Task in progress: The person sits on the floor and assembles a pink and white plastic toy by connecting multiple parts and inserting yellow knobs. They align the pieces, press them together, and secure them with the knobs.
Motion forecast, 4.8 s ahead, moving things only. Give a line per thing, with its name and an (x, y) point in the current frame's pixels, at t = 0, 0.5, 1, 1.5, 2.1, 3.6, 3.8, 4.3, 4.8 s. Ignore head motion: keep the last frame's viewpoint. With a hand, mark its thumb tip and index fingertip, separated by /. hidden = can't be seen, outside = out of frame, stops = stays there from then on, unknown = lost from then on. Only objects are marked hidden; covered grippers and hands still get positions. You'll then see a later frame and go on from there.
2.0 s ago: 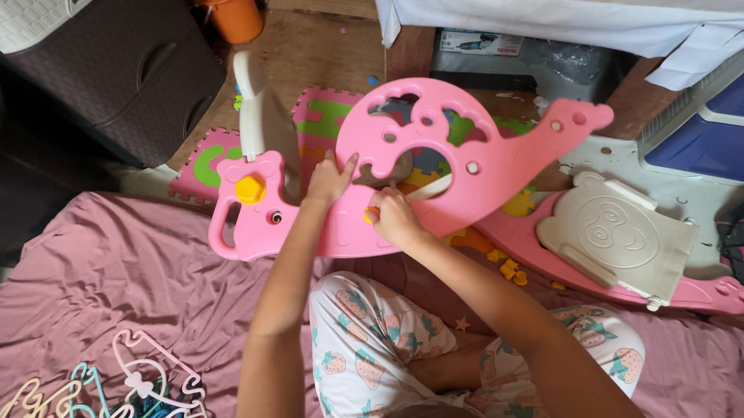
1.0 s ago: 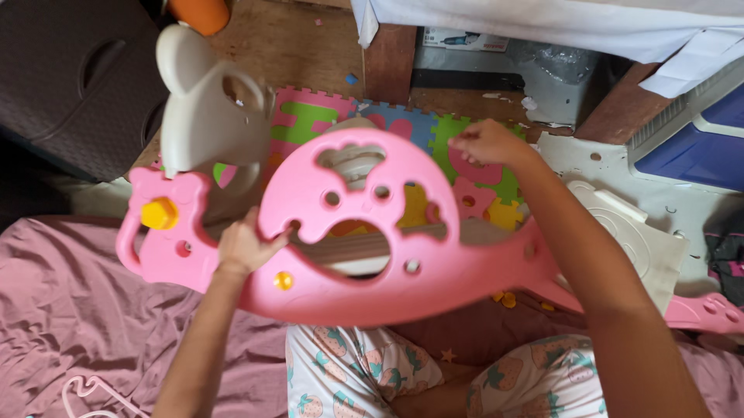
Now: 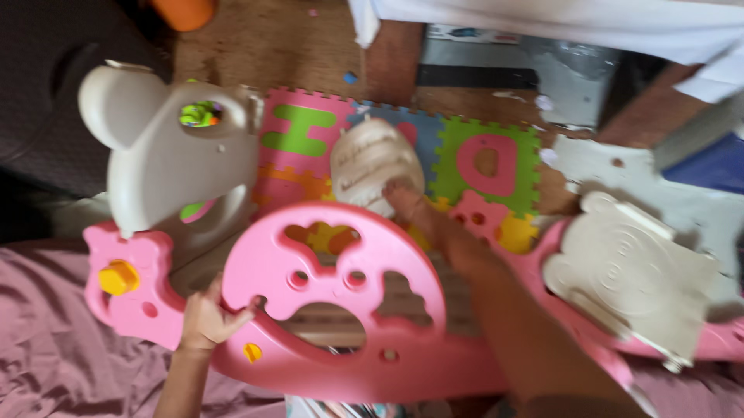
pink snail-shaped side panel: (337, 296) (327, 324) (342, 266) (333, 246) (332, 245) (338, 255) (339, 255) (339, 253) (331, 245)
white bear-shaped panel: (174, 157) (198, 180) (132, 178) (116, 200) (116, 189) (123, 199) (123, 200) (122, 198) (112, 191)
white slatted curved panel: (331, 325) (344, 295) (377, 237) (383, 220) (380, 218) (382, 232) (381, 232) (383, 230) (377, 228)
white ribbed oval piece: (375, 168) (615, 208) (623, 278) (599, 300) stops
small yellow screw knob: (252, 352) (272, 333) (313, 278) (335, 268) (331, 272) (338, 284) (340, 278) (339, 282) (340, 266)
large yellow hexagonal knob: (117, 279) (141, 286) (145, 285) (172, 295) (173, 284) (178, 293) (178, 293) (176, 292) (176, 287)
left hand: (258, 303)/(231, 266) (273, 285)/(246, 260) (301, 234)/(254, 236) (312, 226)/(270, 231) (306, 226)/(272, 228) (299, 254)/(280, 275) stops
right hand: (392, 221)/(388, 196) (594, 253)/(607, 219) (571, 240)/(583, 232) (334, 268)/(341, 262) (342, 268)/(346, 260) (349, 285)/(338, 280) (335, 276)/(353, 281) (350, 283)/(337, 282) (331, 275)/(353, 273)

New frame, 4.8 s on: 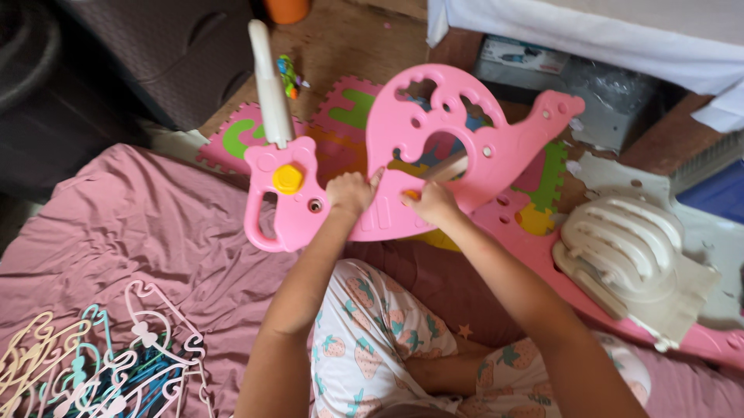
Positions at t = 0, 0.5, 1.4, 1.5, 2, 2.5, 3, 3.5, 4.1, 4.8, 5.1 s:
pink snail-shaped side panel: (407, 176) (408, 178) (406, 180) (406, 180) (407, 180) (404, 180) (402, 179) (404, 184) (409, 187) (405, 180) (430, 174)
white slatted curved panel: (448, 168) (450, 168) (448, 170) (448, 170) (450, 171) (449, 170) (449, 170) (450, 171) (451, 173) (446, 165) (467, 154)
small yellow screw knob: (410, 195) (411, 199) (406, 200) (408, 199) (406, 201) (406, 199) (408, 201) (423, 200) (521, 292) hidden hidden
large yellow hexagonal knob: (287, 179) (289, 180) (288, 180) (288, 180) (287, 180) (286, 180) (286, 180) (284, 181) (282, 180) (279, 168) (307, 175)
left hand: (383, 171)/(359, 191) (383, 170)/(359, 192) (383, 172)/(359, 194) (383, 172)/(360, 194) (382, 171)/(358, 193) (382, 171)/(357, 193) (381, 171)/(358, 192) (380, 171)/(355, 190) (379, 172)/(353, 192) (266, 154)/(244, 163) (291, 168)/(282, 183)
right hand: (402, 200)/(419, 204) (409, 211)/(409, 185) (402, 198)/(420, 215) (400, 198)/(418, 202) (401, 195)/(422, 192) (399, 200)/(421, 185) (405, 213)/(409, 180) (426, 208)/(422, 198) (513, 290)/(529, 292) (465, 182)/(458, 182) (491, 173)/(487, 171)

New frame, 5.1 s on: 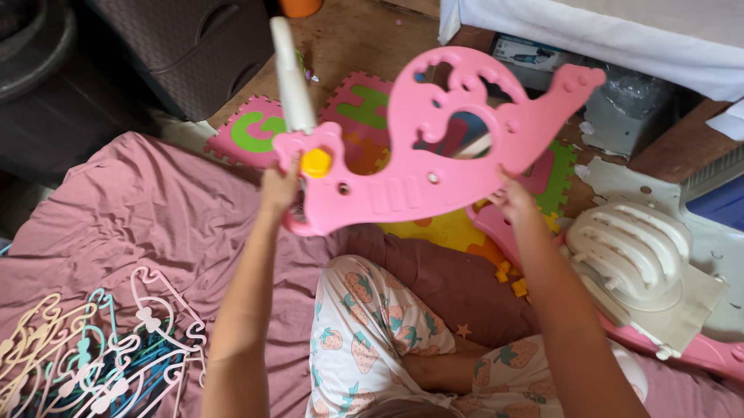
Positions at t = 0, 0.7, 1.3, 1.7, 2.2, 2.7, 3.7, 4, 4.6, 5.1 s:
pink snail-shaped side panel: (436, 166) (459, 175) (465, 197) (469, 190) (462, 172) (458, 169) (466, 183) (469, 184) (467, 187) (465, 189)
white bear-shaped panel: (293, 81) (316, 94) (331, 91) (332, 87) (317, 89) (313, 92) (324, 92) stops
white slatted curved panel: (474, 146) (481, 148) (491, 170) (495, 164) (483, 149) (481, 143) (484, 156) stops
large yellow hexagonal knob: (315, 163) (347, 174) (350, 183) (349, 183) (348, 171) (338, 173) (350, 177) (354, 182) stops
left hand: (299, 155)/(291, 170) (327, 163)/(333, 183) (331, 158)/(334, 177) (334, 152)/(336, 176) (326, 146)/(330, 173) (318, 150)/(324, 177) (331, 153)/(336, 176) stops
right hand: (498, 167)/(493, 166) (334, 181)/(364, 162) (346, 195)/(345, 159) (354, 188)/(341, 174) (334, 168)/(362, 158) (337, 190)/(333, 150) (350, 191)/(349, 166) (352, 201)/(346, 163) (350, 198)/(353, 159) (370, 195)/(346, 186)

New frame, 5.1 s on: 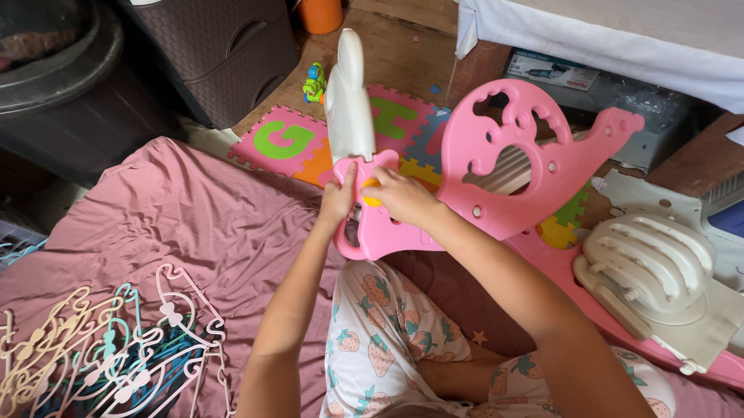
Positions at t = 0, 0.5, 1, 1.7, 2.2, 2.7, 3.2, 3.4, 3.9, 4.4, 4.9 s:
white bear-shaped panel: (349, 102) (349, 102) (344, 102) (339, 106) (335, 106) (335, 107) (334, 108) (336, 109) (344, 102) stops
large yellow hexagonal knob: (372, 192) (374, 189) (371, 187) (366, 193) (363, 191) (358, 192) (355, 189) (355, 197) (358, 191) stops
left hand: (353, 165)/(355, 187) (354, 165)/(355, 188) (348, 164)/(351, 188) (345, 166)/(351, 190) (341, 167)/(349, 187) (338, 168)/(344, 190) (335, 168)/(340, 192) (335, 169)/(340, 192) (343, 166)/(347, 187) stops
right hand: (387, 204)/(364, 194) (372, 204)/(382, 185) (362, 195)/(384, 181) (377, 207)/(359, 185) (363, 205)/(361, 178) (359, 204)/(356, 179) (351, 194)/(364, 181) (362, 203)/(343, 187) (360, 203)/(358, 179) (356, 196)/(366, 174) (353, 188)/(370, 176)

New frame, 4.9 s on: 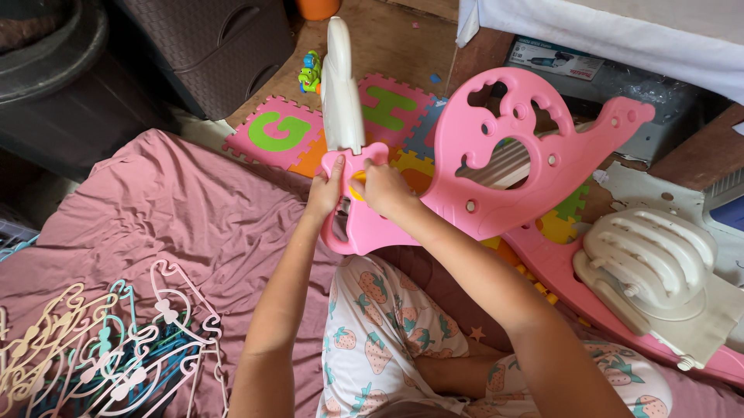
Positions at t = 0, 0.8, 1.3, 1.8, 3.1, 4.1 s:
pink snail-shaped side panel: (478, 195) (479, 200) (483, 202) (487, 197) (492, 203) (489, 212)
white bear-shaped panel: (341, 93) (343, 95) (345, 95) (343, 91) (347, 91) (340, 123)
white slatted curved panel: (503, 165) (506, 170) (509, 169) (511, 168) (512, 173) (476, 215)
large yellow hexagonal knob: (358, 185) (362, 183) (368, 189) (526, 244) (523, 281) (523, 281)
left hand: (340, 158)/(344, 179) (344, 160)/(348, 181) (344, 160)/(349, 178) (334, 153)/(336, 183) (339, 163)/(328, 164) (361, 139)/(318, 93)
right hand: (352, 183)/(369, 170) (352, 195)/(380, 165) (386, 199)/(358, 192) (531, 247)/(523, 237) (365, 145)/(379, 148) (367, 185)/(368, 194)

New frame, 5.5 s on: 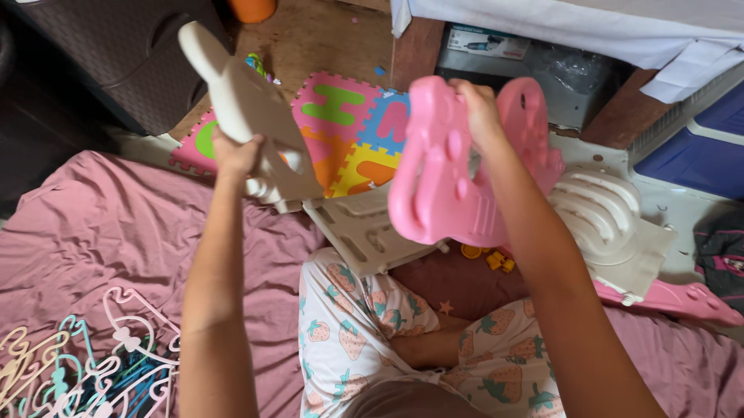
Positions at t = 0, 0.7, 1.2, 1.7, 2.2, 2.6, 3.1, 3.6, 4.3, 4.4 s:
pink snail-shaped side panel: (471, 168) (557, 121) (619, 234) (595, 230) (551, 236) stops
white bear-shaped panel: (250, 116) (308, 125) (353, 123) (367, 118) (427, 115) (513, 113) (629, 186) (631, 187) (636, 200) (636, 200)
white slatted curved panel: (378, 226) (378, 226) (378, 226) (378, 226) (378, 226) (378, 226) (378, 226) (431, 174) (380, 144) (373, 140)
left hand: (260, 134)/(226, 121) (277, 152)/(276, 149) (327, 143)/(318, 139) (337, 144)/(338, 144) (386, 141)/(388, 141) (440, 141)/(435, 131) (343, 191)/(299, 186) (347, 202)/(314, 206) (296, 159)/(280, 153) (286, 165)/(272, 156)
right hand: (458, 84)/(446, 91) (568, 29)/(557, 42) (522, 140)/(515, 147) (504, 167)/(500, 178) (515, 133)/(500, 143) (577, 152)/(570, 149) (663, 226)/(648, 230) (641, 235)/(641, 252) (375, 217)/(374, 183) (356, 221)/(353, 190)

